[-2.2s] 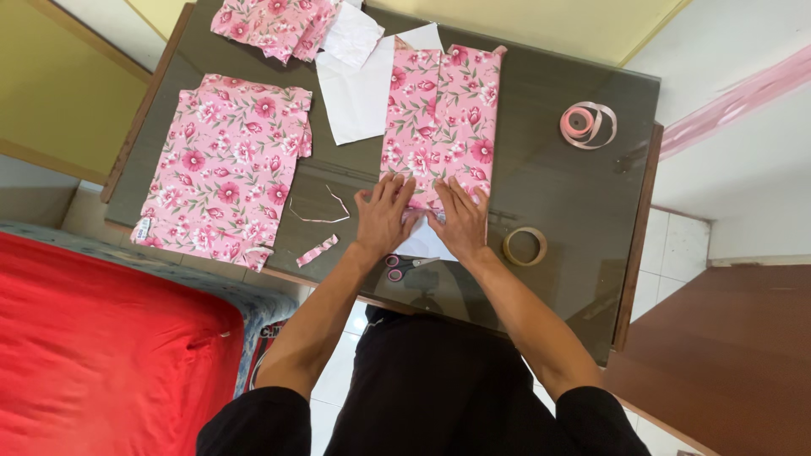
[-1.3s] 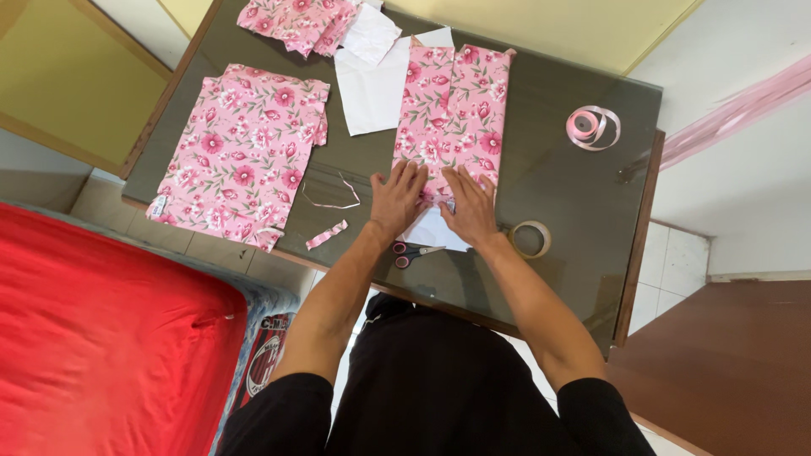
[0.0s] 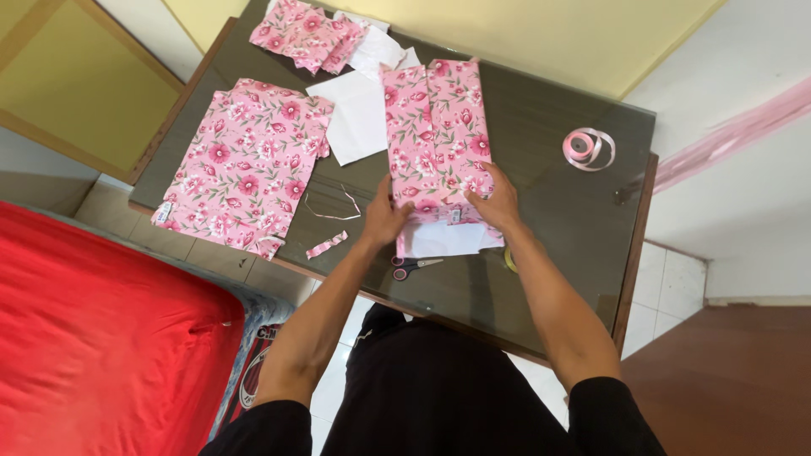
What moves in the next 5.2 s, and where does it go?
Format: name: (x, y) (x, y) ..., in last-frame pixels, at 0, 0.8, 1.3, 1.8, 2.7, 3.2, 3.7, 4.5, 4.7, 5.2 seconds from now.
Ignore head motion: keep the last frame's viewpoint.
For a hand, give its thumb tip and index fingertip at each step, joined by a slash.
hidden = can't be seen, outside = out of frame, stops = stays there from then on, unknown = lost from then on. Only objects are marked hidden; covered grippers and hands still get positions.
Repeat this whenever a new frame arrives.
package wrapped in pink floral paper: (438, 152) (435, 141) (448, 142) (454, 142) (454, 145) (460, 142) (449, 143) stops
left hand: (411, 205)/(387, 174) (366, 167)/(341, 146) (375, 146)/(358, 122) (397, 153)/(389, 127) (412, 189)/(425, 173) (425, 199)/(438, 182) (430, 200)/(441, 187) (432, 207)/(440, 192) (429, 205)/(441, 193) (433, 201)/(434, 190)
right hand: (466, 193)/(484, 162) (424, 206)/(440, 170) (497, 200)/(481, 163) (449, 185)/(482, 163) (442, 214)/(445, 174) (462, 205)/(455, 176) (468, 205)/(453, 180) (451, 206)/(449, 187) stops

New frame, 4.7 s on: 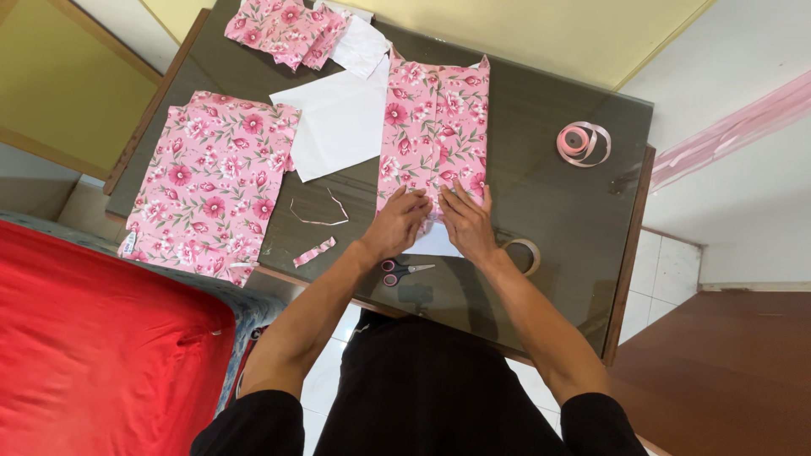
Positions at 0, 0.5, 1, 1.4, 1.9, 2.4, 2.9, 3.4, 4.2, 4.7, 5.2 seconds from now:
yellow tape roll: (521, 256) (521, 256) (521, 256) (521, 256) (521, 256) (521, 254) (520, 234) (472, 230) (428, 246) (429, 244) (407, 234)
left hand: (419, 219)/(431, 206) (422, 215)/(423, 204) (424, 215)/(425, 201) (421, 213)/(425, 201) (422, 217)/(427, 201) (420, 219)/(426, 201) (452, 236)/(449, 205) (458, 248)/(464, 218) (427, 273)/(436, 248) (424, 268)/(432, 244) (420, 247)/(424, 217)
right hand: (443, 216)/(439, 198) (441, 218)/(440, 197) (440, 219)/(439, 196) (442, 217)/(442, 202) (442, 221)/(441, 203) (530, 245)/(535, 226) (536, 221)/(537, 212) (490, 217)/(492, 200) (446, 231)/(447, 222) (447, 228)/(450, 223) (461, 214)/(463, 213)

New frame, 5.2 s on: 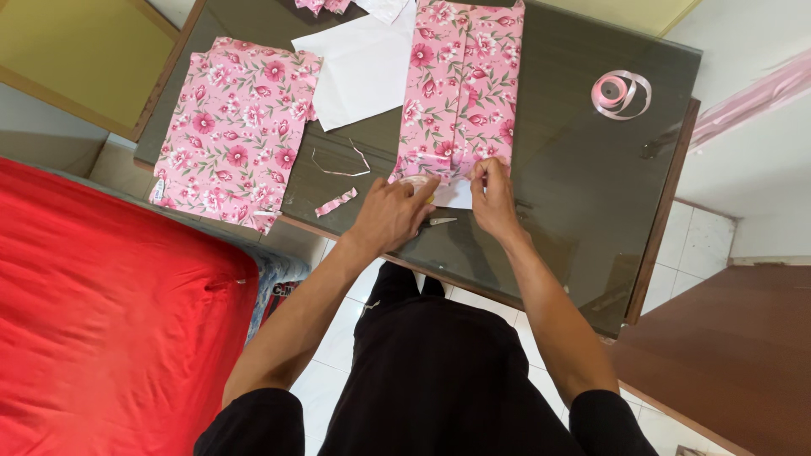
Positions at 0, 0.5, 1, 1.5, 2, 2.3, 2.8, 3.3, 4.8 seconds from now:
left hand: (431, 208)/(436, 177) (436, 193)/(437, 166) (422, 205)/(430, 190) (418, 200)/(426, 184) (419, 203)/(429, 181) (421, 203)/(427, 188) (423, 203)/(442, 164) (420, 200)/(437, 160) (424, 202)/(437, 174)
right hand: (475, 176)/(477, 175) (477, 174)/(477, 177) (468, 176)/(467, 176) (466, 176)/(467, 177) (465, 176)/(469, 176) (462, 179)/(465, 177) (461, 174)/(464, 173) (464, 156)/(469, 153) (456, 150)/(461, 149)

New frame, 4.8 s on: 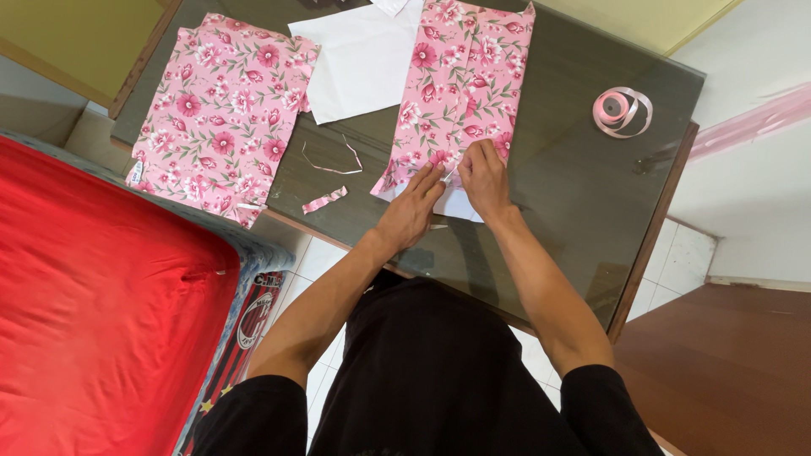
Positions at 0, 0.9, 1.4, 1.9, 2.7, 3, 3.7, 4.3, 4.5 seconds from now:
yellow tape roll: hidden (422, 219) (434, 244) (444, 192) (446, 176) (447, 176) (448, 182) (448, 189) (456, 209)
left hand: (427, 211)/(443, 183) (424, 230)/(432, 209) (419, 258)/(442, 237) (444, 203)/(455, 179) (449, 187)/(457, 165) (446, 189)/(460, 165) (447, 194)/(456, 175) (447, 203)/(460, 177) (464, 216)/(462, 189)
right hand: (464, 161)/(470, 160) (467, 170)/(473, 162) (467, 179)/(467, 171) (481, 164)/(480, 159) (459, 166)/(461, 159) (457, 169)/(458, 163) (455, 164)/(461, 177) (456, 170)/(456, 173) (454, 171)/(459, 174)

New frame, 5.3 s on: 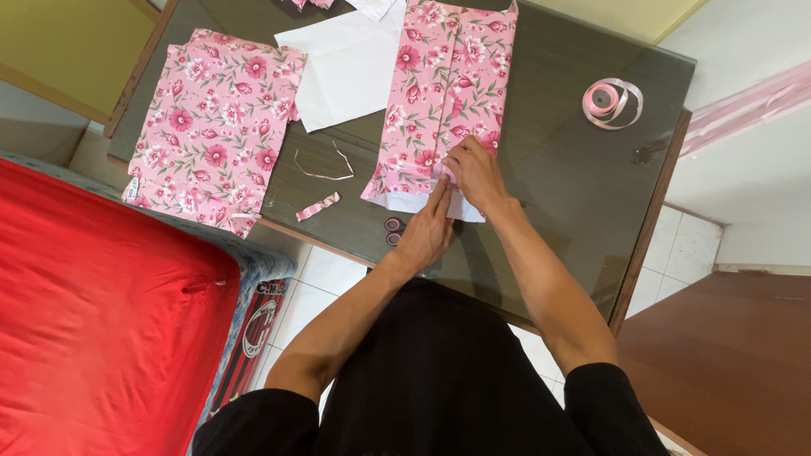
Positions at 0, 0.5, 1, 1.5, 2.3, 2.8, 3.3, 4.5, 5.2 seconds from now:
scissors with black and pink handles: (398, 232) (398, 232) (398, 232) (398, 232) (398, 232) (398, 232) (398, 232) (398, 232) (415, 228)
left hand: (450, 224)/(447, 183) (447, 223)/(447, 184) (446, 222)/(447, 182) (447, 223)/(446, 183) (440, 225)/(442, 182) (441, 225)/(443, 186) (443, 225)/(443, 184) (447, 228)/(442, 196) (410, 235)/(408, 217)
right hand: (446, 160)/(450, 160) (445, 161)/(450, 158) (445, 158)/(451, 157) (453, 158)/(456, 152) (450, 177)/(448, 167) (445, 174)/(453, 170) (444, 173)/(452, 169) (446, 186)/(448, 182) (444, 189)/(444, 189)

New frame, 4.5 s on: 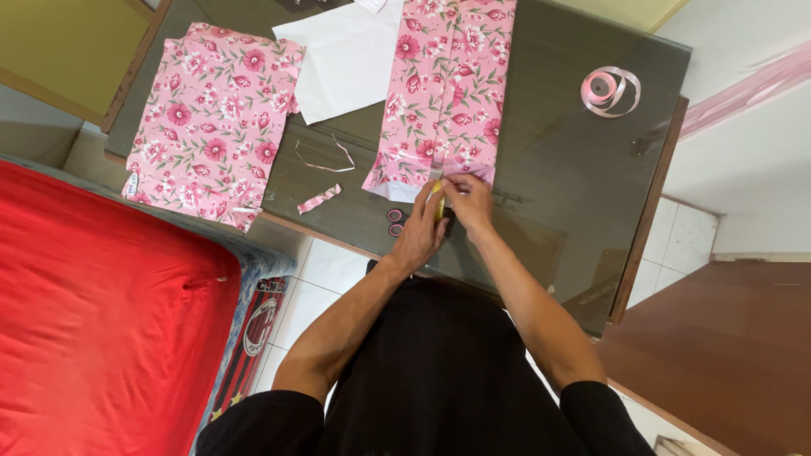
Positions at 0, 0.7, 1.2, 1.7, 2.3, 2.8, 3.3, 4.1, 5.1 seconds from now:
scissors with black and pink handles: (399, 223) (414, 223) (415, 223) (386, 224) (395, 183) (408, 182) (407, 178) (412, 175) (416, 176)
left hand: (446, 222)/(441, 190) (409, 230)/(408, 212) (398, 231)/(404, 221) (365, 237)/(368, 226) (371, 190)/(363, 186) (390, 192)/(385, 187) (384, 182)/(384, 179) (386, 181)/(389, 179) (391, 181)/(399, 177)

